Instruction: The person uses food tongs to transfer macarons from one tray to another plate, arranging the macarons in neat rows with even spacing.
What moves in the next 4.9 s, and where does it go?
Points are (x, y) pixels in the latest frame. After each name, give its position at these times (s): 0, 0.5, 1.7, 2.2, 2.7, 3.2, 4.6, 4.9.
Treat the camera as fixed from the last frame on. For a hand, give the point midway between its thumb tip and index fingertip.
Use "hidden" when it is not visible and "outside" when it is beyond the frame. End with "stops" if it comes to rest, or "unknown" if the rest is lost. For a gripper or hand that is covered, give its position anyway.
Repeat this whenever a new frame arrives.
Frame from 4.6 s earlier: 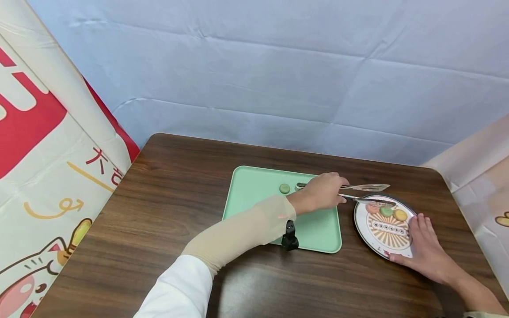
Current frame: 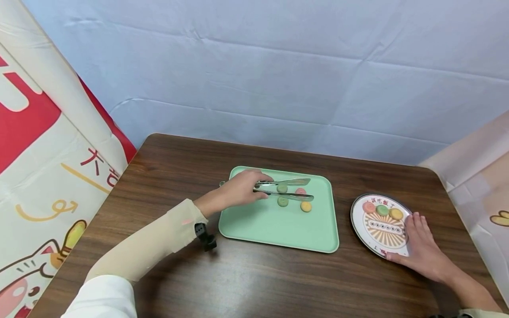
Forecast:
metal food tongs: (269, 187) (262, 191) (254, 195) (254, 195) (254, 195) (255, 196) (256, 194) (259, 193)
left hand: (277, 189) (270, 192) (262, 197) (262, 197) (262, 197) (262, 197) (264, 196) (267, 196)

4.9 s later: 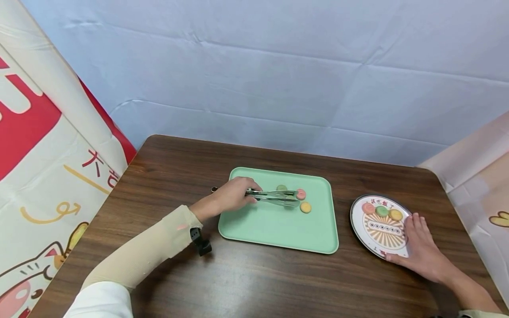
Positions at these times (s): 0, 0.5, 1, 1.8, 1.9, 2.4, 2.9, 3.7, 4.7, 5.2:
metal food tongs: (258, 194) (263, 194) (270, 195) (284, 197) (285, 197) (296, 199) (311, 203) (327, 208) (344, 212) (352, 215)
green macaron: (289, 201) (294, 200) (302, 200) (315, 202) (318, 203) (328, 205) (344, 209) (360, 214) (380, 220) (386, 223)
left hand: (266, 197) (270, 197) (277, 197) (290, 199) (292, 199) (304, 201) (318, 205) (332, 209) (350, 213) (357, 216)

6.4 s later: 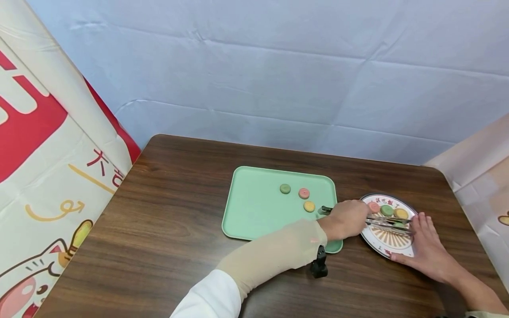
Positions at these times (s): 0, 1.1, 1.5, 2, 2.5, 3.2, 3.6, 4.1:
metal food tongs: (370, 220) (370, 220) (370, 220) (372, 218) (370, 210) (359, 201) (353, 194) (348, 190)
left hand: (369, 223) (374, 224) (376, 222) (378, 221) (376, 213) (363, 204) (360, 197) (355, 192)

